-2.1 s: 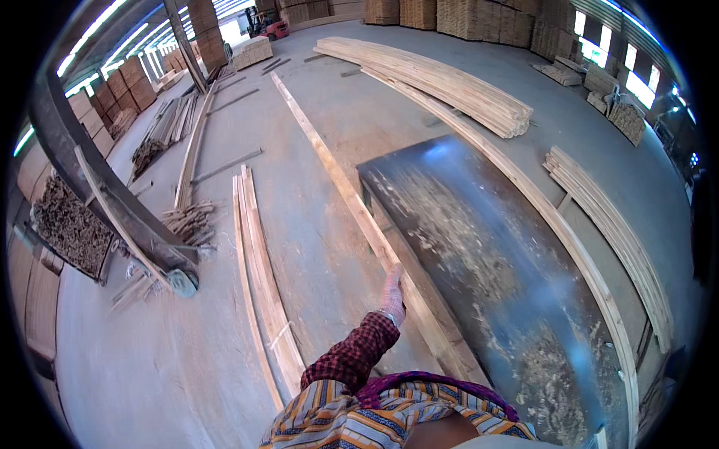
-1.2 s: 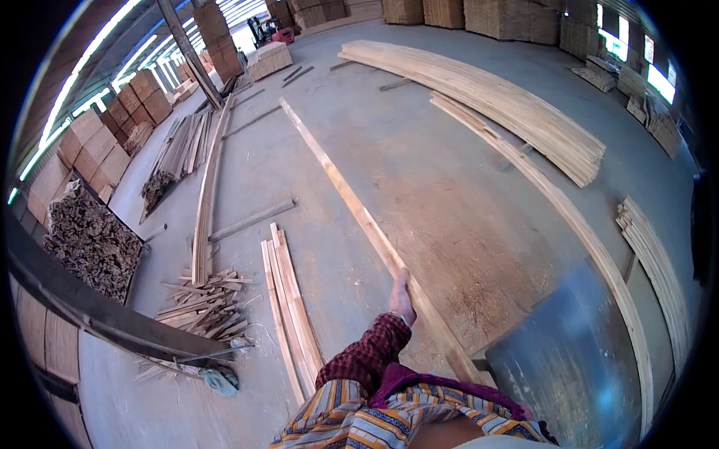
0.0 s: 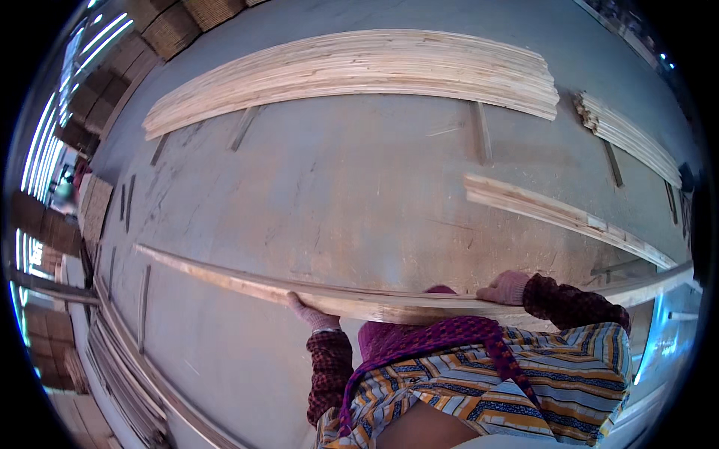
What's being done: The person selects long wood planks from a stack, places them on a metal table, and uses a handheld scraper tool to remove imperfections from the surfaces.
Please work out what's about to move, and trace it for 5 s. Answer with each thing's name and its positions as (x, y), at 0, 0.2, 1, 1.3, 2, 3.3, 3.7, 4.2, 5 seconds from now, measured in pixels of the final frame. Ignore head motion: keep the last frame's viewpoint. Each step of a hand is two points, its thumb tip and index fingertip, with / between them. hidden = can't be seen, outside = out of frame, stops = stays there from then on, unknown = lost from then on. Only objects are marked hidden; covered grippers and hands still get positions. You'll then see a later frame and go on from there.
bundle of long wood planks: (388, 306) (382, 277) (335, 265) (313, 281) (296, 341) (306, 354) (340, 379) (375, 406) (533, 352)
left hand: (289, 295)/(303, 282) (264, 259)/(283, 247) (203, 227)/(223, 221) (210, 239)/(230, 232) (211, 286)/(231, 278) (199, 270)/(217, 266) (247, 322)/(281, 322) (331, 367)/(339, 369) (350, 415)/(340, 421)
right hand: (479, 293)/(495, 298) (490, 263)/(507, 269) (542, 309)/(531, 270) (514, 342)/(510, 313) (467, 423)/(475, 390) (438, 430)/(454, 401) (450, 445)/(453, 439) (437, 427)/(435, 424) outside

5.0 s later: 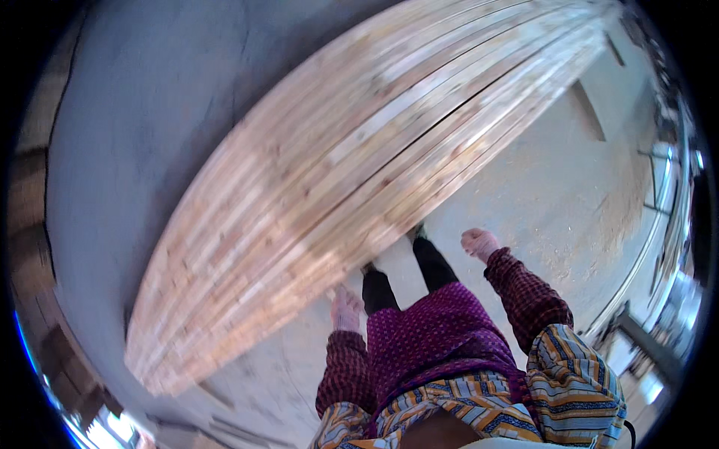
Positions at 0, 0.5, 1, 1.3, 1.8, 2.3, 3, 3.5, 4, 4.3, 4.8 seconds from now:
left hand: (339, 287)/(344, 292) (375, 159)/(364, 162) (486, 161)/(484, 164) (521, 178)/(516, 179) (594, 203)/(589, 201) (596, 208)/(594, 206) (656, 250)/(654, 247) (659, 228)/(657, 226) (658, 201)/(654, 201) (674, 200)/(672, 202) (679, 183)/(678, 183)
right hand: (463, 239)/(461, 237) (490, 237)/(488, 239) (505, 247)/(502, 247) (528, 254)/(525, 252) (539, 272)/(534, 273) (580, 288)/(579, 288) (606, 284)/(602, 287) (640, 268)/(638, 269) (654, 244)/(652, 245) (658, 237)/(656, 240) (680, 205)/(679, 205)

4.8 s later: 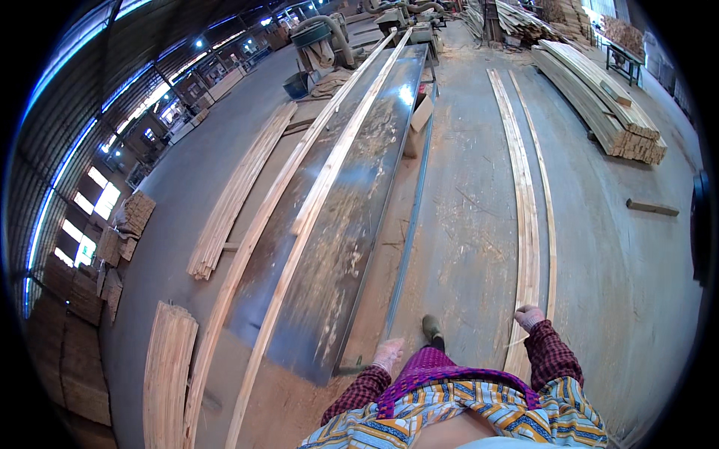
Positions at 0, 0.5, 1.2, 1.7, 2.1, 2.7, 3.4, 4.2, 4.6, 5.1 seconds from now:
pair of long wood planks: (320, 191) (320, 191) (320, 191) (320, 191) (368, 160) (369, 154) (349, 198) (387, 192) (392, 172) (395, 176)
left hand: (401, 339)/(403, 341) (420, 212)/(416, 212) (394, 161)/(392, 164) (375, 172)/(371, 176) (365, 179)/(369, 179) (362, 176)/(367, 174) (366, 168)/(371, 174) (372, 178)/(361, 182) (376, 166)/(373, 169) (358, 201)/(342, 208)
right hand: (516, 315)/(520, 314) (508, 270)/(511, 276) (441, 137)/(443, 139) (387, 110)/(387, 110) (369, 103)/(367, 103) (373, 104)/(369, 103) (364, 129)/(358, 128) (390, 132)/(383, 129) (396, 123)/(390, 119) (392, 111)/(385, 110)

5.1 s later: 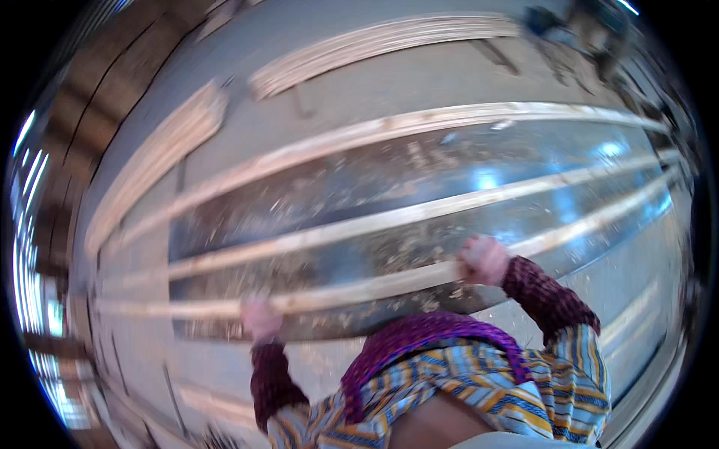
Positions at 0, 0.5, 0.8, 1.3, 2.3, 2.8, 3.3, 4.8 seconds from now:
pair of long wood planks: (388, 286) (392, 201) (390, 147) (401, 138) (358, 143) (325, 139) stops
long wood plank: (376, 221) (376, 221) (376, 221) (376, 221) (376, 221) (364, 249) (375, 283) (407, 283)
left hand: (278, 307)/(265, 291) (231, 245)/(222, 235) (230, 188)/(232, 177) (243, 156)/(255, 154) (319, 155)/(308, 137) (325, 269)/(309, 253) (323, 304)/(309, 288) (349, 302)/(345, 290)
right hand: (468, 275)/(467, 260) (446, 205)/(438, 182) (450, 140)/(445, 124) (457, 127)/(451, 113) (475, 129)/(464, 109) (507, 201)/(507, 184) (482, 267)/(477, 246) (501, 266)/(502, 254)

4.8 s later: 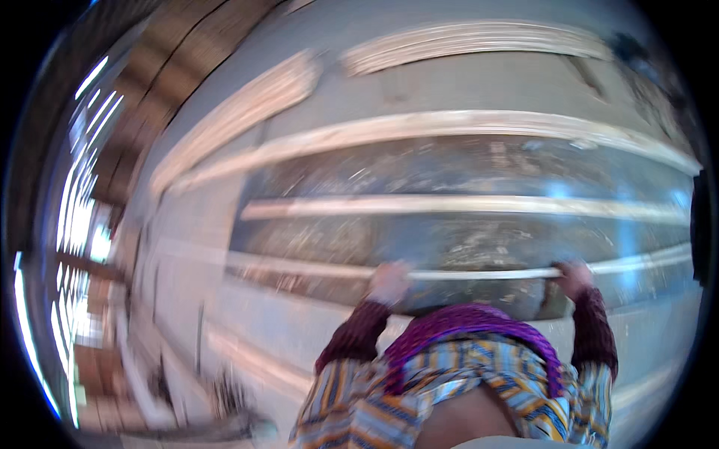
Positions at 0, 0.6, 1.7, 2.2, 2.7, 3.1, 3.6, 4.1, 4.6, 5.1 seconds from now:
long wood plank: (466, 275) (506, 267) (479, 272) (480, 271) (477, 271) (463, 269) (462, 269) (485, 277) (508, 271) (511, 275)
long wood plank: (528, 205) (528, 205) (528, 205) (528, 205) (473, 206) (452, 207) (471, 248) (485, 270) (491, 258) (498, 264)
left hand: (410, 282)/(409, 270) (380, 270)/(375, 266) (429, 278)/(424, 259) (436, 285)/(429, 277) (439, 281)/(431, 273) (438, 279)/(428, 273) (441, 280)/(433, 267) (438, 283)/(432, 266) (414, 286)/(406, 267) (428, 284)/(416, 267)
right hand: (552, 279)/(555, 268) (524, 274)/(533, 266) (556, 271)/(554, 265) (559, 249)/(560, 247) (548, 224)/(551, 206) (499, 222)/(498, 198) (522, 255)/(526, 251) (542, 289)/(543, 256) (536, 280)/(548, 265) (548, 286)/(560, 267)

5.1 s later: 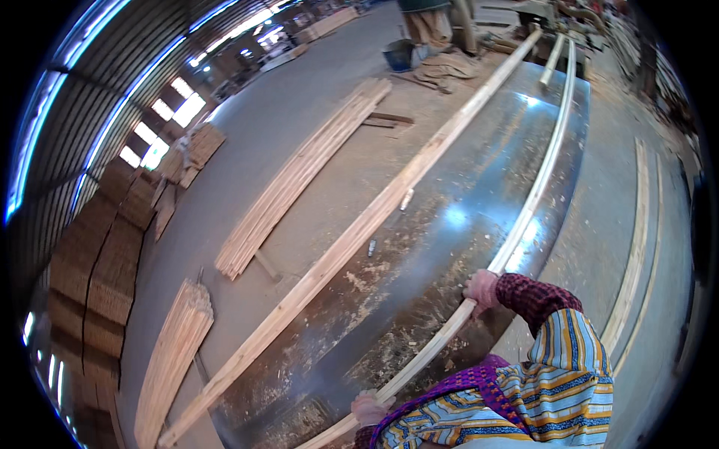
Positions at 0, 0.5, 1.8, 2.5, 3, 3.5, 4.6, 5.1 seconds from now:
long wood plank: (444, 340) (431, 349) (425, 357) (434, 351) (450, 334) (451, 324) stops
left hand: (392, 400)/(374, 396) (408, 383)/(388, 379) (409, 385)/(388, 383) (406, 386)/(386, 381) (401, 398)/(381, 390) (385, 397)/(369, 395) (377, 394)/(371, 390) (374, 394)/(373, 397)
right hand: (476, 318)/(474, 296) (471, 308)/(467, 293) (461, 272)/(470, 271) (461, 277)/(470, 274) (453, 284)/(462, 281) stops

